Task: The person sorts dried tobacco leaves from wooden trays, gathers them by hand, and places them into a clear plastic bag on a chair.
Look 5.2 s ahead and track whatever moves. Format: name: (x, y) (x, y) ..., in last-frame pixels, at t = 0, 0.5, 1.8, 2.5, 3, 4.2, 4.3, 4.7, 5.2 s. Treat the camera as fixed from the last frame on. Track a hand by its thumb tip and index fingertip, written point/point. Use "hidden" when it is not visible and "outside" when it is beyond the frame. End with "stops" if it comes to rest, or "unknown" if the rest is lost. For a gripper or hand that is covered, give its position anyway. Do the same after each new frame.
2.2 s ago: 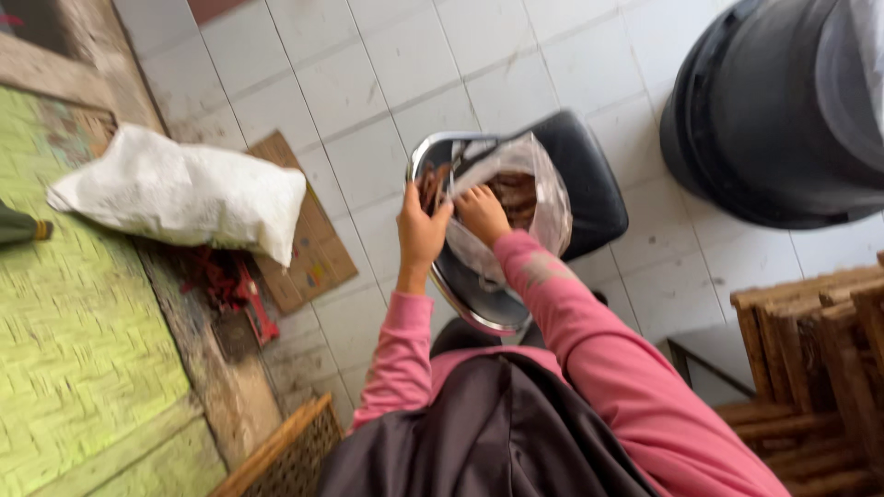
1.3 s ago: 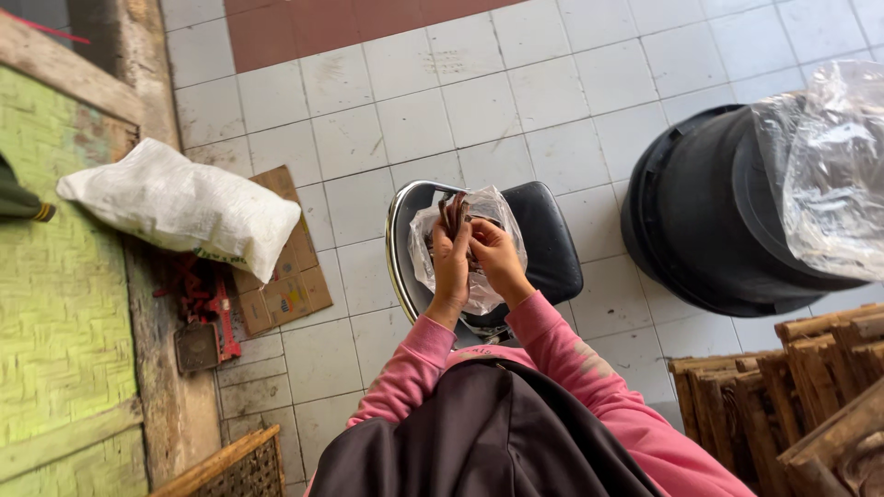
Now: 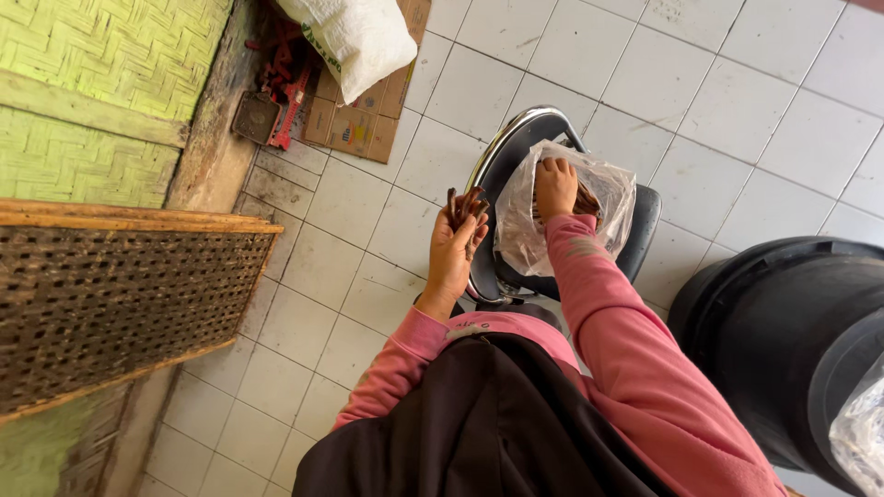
bunch of dried brown leaves: (466, 210) (508, 203) (543, 135) (553, 146) (549, 148) (517, 181) (513, 182) (499, 191) (527, 188)
left hand: (472, 217)/(470, 198) (518, 214)/(511, 195) (546, 154)/(545, 128) (552, 161)/(554, 137) (547, 162)/(549, 140) (522, 185)/(523, 180) (516, 190)/(520, 181) (501, 197)/(504, 185) (532, 196)/(535, 188)
right hand: (542, 174)/(541, 170) (549, 186)/(541, 179) (544, 171)/(552, 162) (533, 198)/(539, 171) (518, 196)/(533, 165) (544, 196)/(544, 187) (543, 187)/(542, 180) (547, 179)/(545, 173) (554, 178)/(551, 172)

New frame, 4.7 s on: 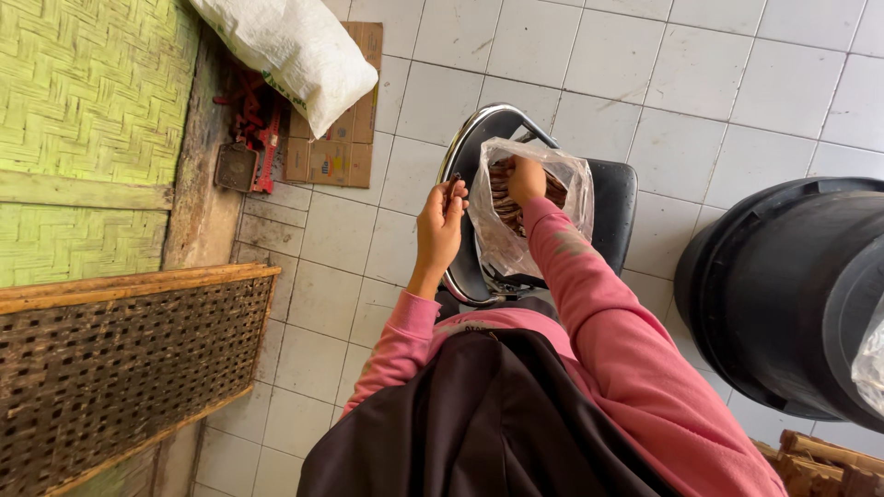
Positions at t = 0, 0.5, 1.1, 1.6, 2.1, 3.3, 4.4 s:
bunch of dried brown leaves: (454, 191) (478, 183) (482, 184) (485, 185) (502, 186) hidden hidden
left hand: (457, 196)/(459, 184) (484, 190)/(487, 181) (490, 191)/(491, 184) (489, 192)/(490, 181) (516, 183)/(498, 168) (532, 189)/(523, 148) outside
right hand: (510, 172)/(507, 166) (515, 169)/(512, 163) (509, 170)/(518, 163) (519, 172)/(521, 164) (532, 191)/(525, 181) (512, 186)/(527, 173) outside

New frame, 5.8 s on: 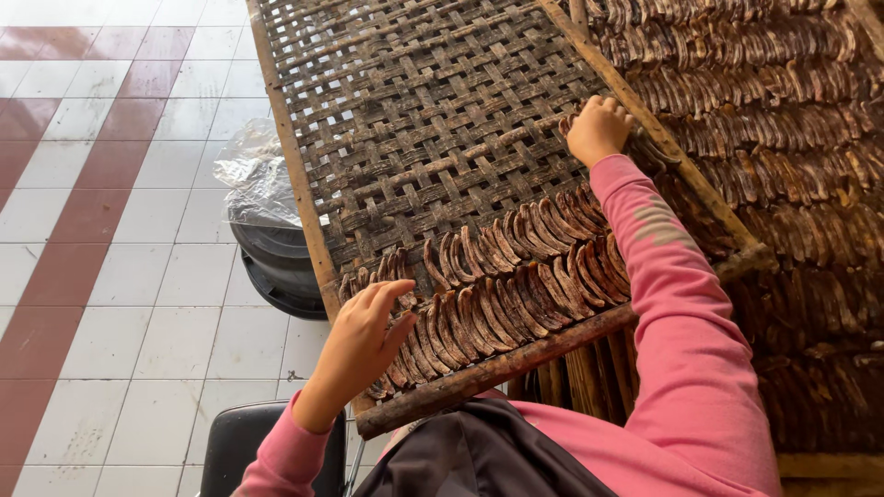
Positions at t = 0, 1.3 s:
bunch of dried brown leaves: (586, 124) (344, 231)
left hand: (414, 317)/(410, 285) (302, 377)/(276, 340)
right hand: (579, 122)/(603, 104) (368, 240)/(360, 225)

